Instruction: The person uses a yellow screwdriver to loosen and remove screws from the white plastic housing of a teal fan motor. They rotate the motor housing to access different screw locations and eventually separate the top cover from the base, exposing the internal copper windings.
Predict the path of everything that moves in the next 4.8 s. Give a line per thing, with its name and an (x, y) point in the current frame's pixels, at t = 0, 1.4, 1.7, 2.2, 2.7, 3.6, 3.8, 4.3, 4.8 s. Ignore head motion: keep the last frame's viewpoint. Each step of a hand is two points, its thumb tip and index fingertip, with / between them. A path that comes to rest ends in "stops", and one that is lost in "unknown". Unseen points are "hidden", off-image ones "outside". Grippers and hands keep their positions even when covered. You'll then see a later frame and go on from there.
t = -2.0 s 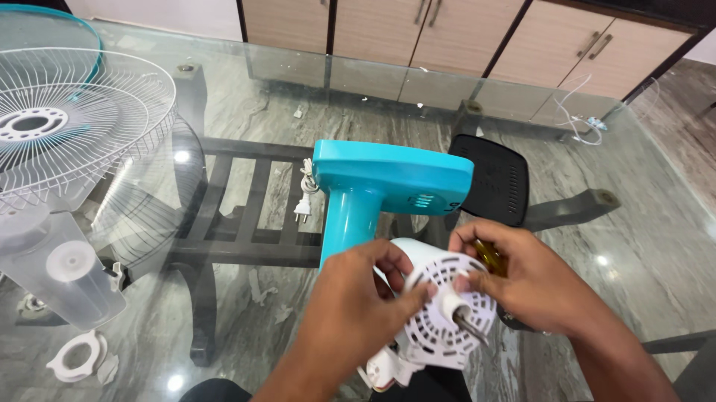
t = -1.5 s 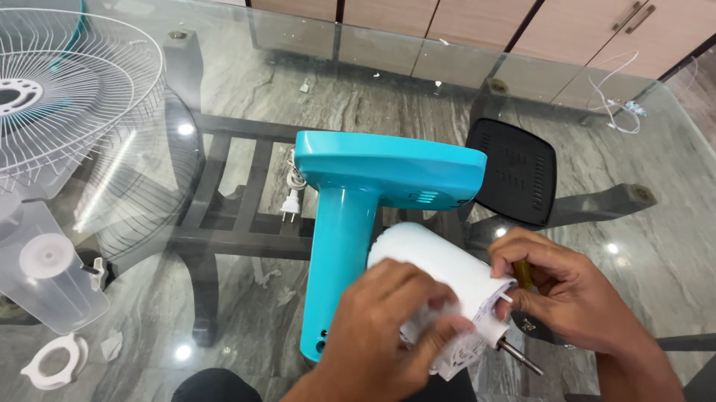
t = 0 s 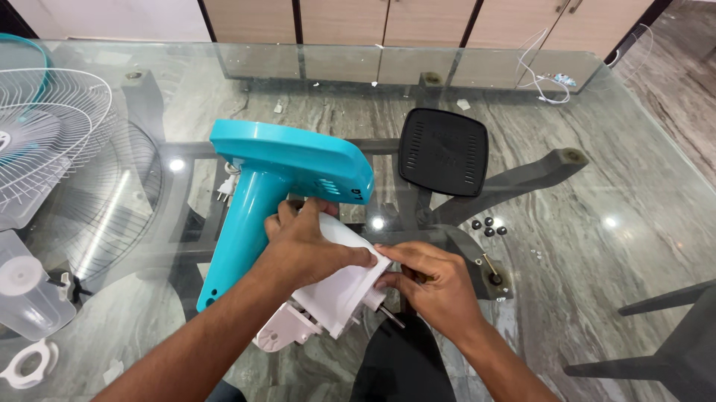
white fan motor housing: (336, 277) (335, 273) (337, 270) (337, 268) (322, 255) (318, 265) (308, 259) (306, 246) (308, 255)
yellow screwdriver: hidden hidden hidden hidden (414, 267) (431, 251) (428, 252) (370, 230) (356, 209)
left hand: (372, 265)/(329, 212) (373, 262)/(330, 210) (373, 268)/(335, 214) (368, 260)/(341, 217) (367, 295)/(353, 259) (316, 251)/(309, 232) (287, 236)/(281, 213) (281, 217)/(277, 202) (291, 216)/(299, 201)
right hand: (382, 279)/(375, 248) (379, 276)/(384, 259) (382, 278)/(385, 267) (383, 276)/(387, 275) (379, 270)/(373, 250) (419, 254)/(426, 241) (415, 264)/(425, 243) (347, 249)/(359, 222) (343, 222)/(349, 196)

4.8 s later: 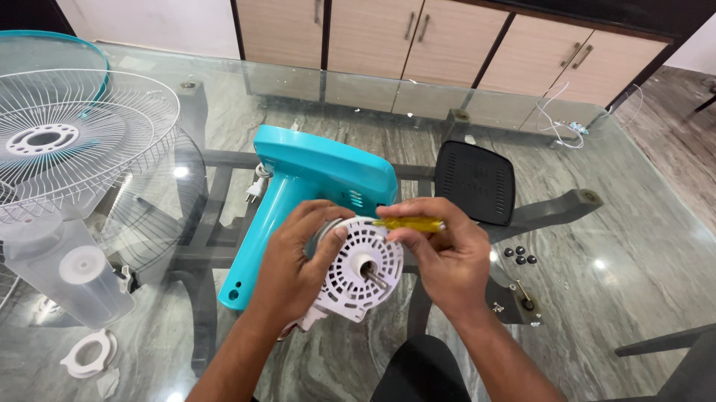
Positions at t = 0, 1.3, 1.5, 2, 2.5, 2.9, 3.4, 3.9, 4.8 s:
white fan motor housing: (356, 264) (356, 260) (359, 258) (362, 257) (360, 256) (352, 252) (347, 253) stops
yellow screwdriver: (407, 224) (404, 236) (408, 235) (416, 229) (412, 226) (467, 202) hidden hidden hidden
left hand: (345, 226)/(350, 213) (339, 218)/(360, 209) (344, 217)/(362, 208) (352, 350)/(355, 205) (362, 298)/(351, 207) (356, 294)/(344, 208) (337, 288)/(335, 210) (358, 318)/(342, 214) (351, 304)/(314, 200)
right hand: (394, 235)/(402, 211) (399, 243)/(413, 231) (408, 238)/(417, 230) (414, 230)/(425, 221) (404, 224)/(418, 214) (455, 203)/(480, 175) (356, 315)/(366, 216) (345, 303)/(360, 213) (338, 301)/(366, 221)

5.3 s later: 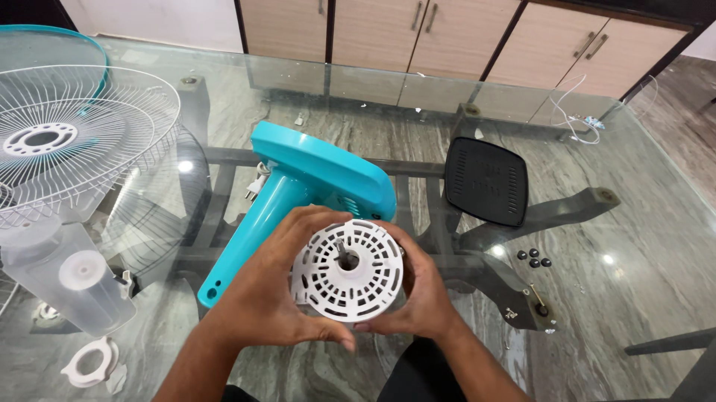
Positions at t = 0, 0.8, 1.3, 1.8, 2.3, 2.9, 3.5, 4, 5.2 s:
white fan motor housing: (350, 271) (350, 280) (355, 290) (353, 289) (349, 290) (345, 294) (341, 290) (343, 281) (356, 282)
yellow screwdriver: hidden hidden hidden hidden hidden hidden hidden (460, 359) (440, 372)
left hand: (354, 353)/(344, 219) (366, 333)/(339, 236) (360, 351)/(357, 238) (372, 344)/(351, 239) (357, 337)/(318, 237) (353, 351)/(335, 228) (358, 333)/(313, 219) (369, 329)/(321, 219) (388, 329)/(326, 230)
right hand: (359, 330)/(368, 224) (348, 334)/(370, 250) (365, 351)/(361, 238) (361, 347)/(366, 245) (354, 343)/(358, 244) (369, 346)/(360, 245) (371, 321)/(371, 249) (456, 382)/(454, 335) (417, 373)/(429, 354)

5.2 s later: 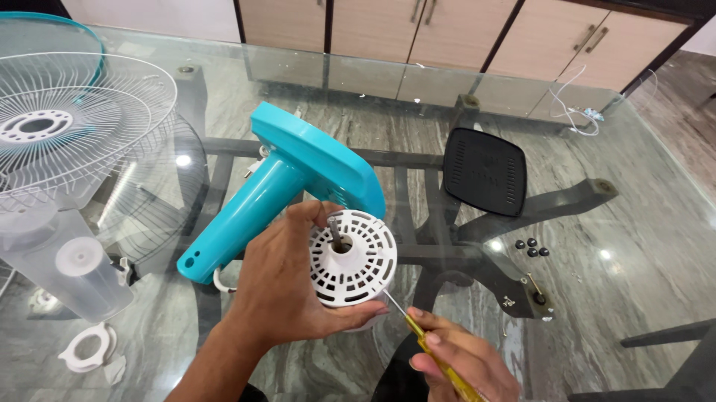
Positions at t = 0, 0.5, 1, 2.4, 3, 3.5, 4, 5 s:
white fan motor housing: (352, 262) (354, 262) (363, 268) (372, 272) (374, 275) (381, 277) (371, 281) (366, 299)
yellow screwdriver: (434, 352) (427, 343) (456, 328) (460, 373) (459, 290) (472, 288) (420, 272) hidden
left hand: (384, 309)/(323, 211) (385, 307)/(327, 218) (390, 315)/(341, 216) (399, 331)/(347, 233) (398, 326)/(364, 224) (402, 334)/(372, 225) (388, 333)/(364, 234) (376, 355)/(350, 263)
right hand: (412, 353)/(424, 335) (402, 346)/(418, 335) (420, 328)/(428, 310) (432, 359)/(441, 349) (436, 296)/(434, 290) (450, 294)/(450, 286) (390, 341)/(389, 240) (366, 363)/(365, 239)

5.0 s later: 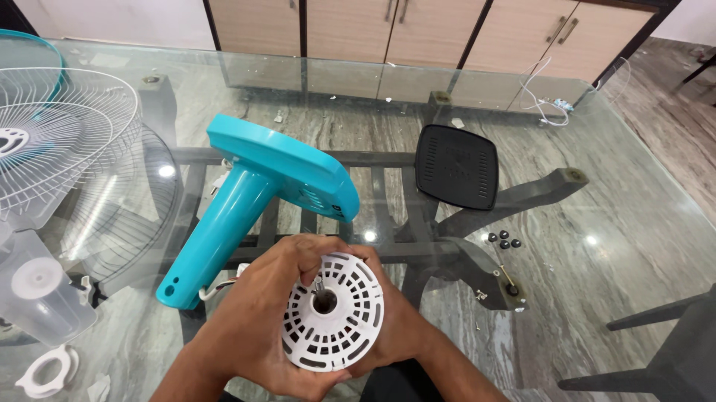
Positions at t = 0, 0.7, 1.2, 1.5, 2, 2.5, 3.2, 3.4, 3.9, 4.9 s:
white fan motor housing: (333, 312) (332, 304) (335, 292) (333, 285) (336, 275) (337, 273) (348, 270) (353, 265) (358, 243) (333, 283)
yellow screwdriver: hidden hidden hidden hidden (395, 262) (394, 269) (411, 284) stops
left hand: (341, 370)/(313, 277) (343, 365)/(313, 262) (358, 344)/(314, 238) (338, 363)/(312, 221) (356, 335)/(311, 223) (355, 345)/(313, 223) (375, 353)/(331, 210) (379, 317)/(332, 203) (400, 279)/(329, 192) (358, 317)/(296, 266)
right hand: (337, 376)/(334, 248) (334, 375)/(337, 247) (335, 364)/(354, 246) (352, 350)/(356, 239) (384, 257)/(380, 224) (385, 253)/(383, 225) (334, 325)/(357, 238) (333, 325)/(354, 237) (308, 305)/(361, 219) (319, 336)/(338, 231)

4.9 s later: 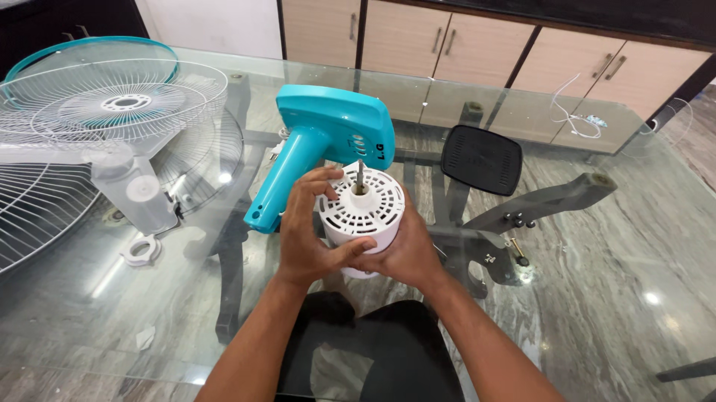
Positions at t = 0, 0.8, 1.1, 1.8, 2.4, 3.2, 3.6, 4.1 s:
white fan motor housing: (361, 217) (360, 218) (361, 217) (361, 215) (362, 217) (358, 248) (358, 242) (341, 239)
left hand: (378, 242)/(334, 193) (377, 238)/(333, 194) (377, 235)/(334, 190) (378, 235)/(337, 185) (387, 244)/(348, 173) (372, 287)/(346, 192) (384, 274)/(341, 187) (370, 254)/(283, 183)
right hand: (344, 261)/(371, 182) (346, 259)/(374, 181) (345, 257)/(373, 179) (344, 257)/(372, 180) (349, 260)/(372, 182) (361, 310)/(354, 207) (349, 293)/(352, 206) (324, 274)/(351, 202)

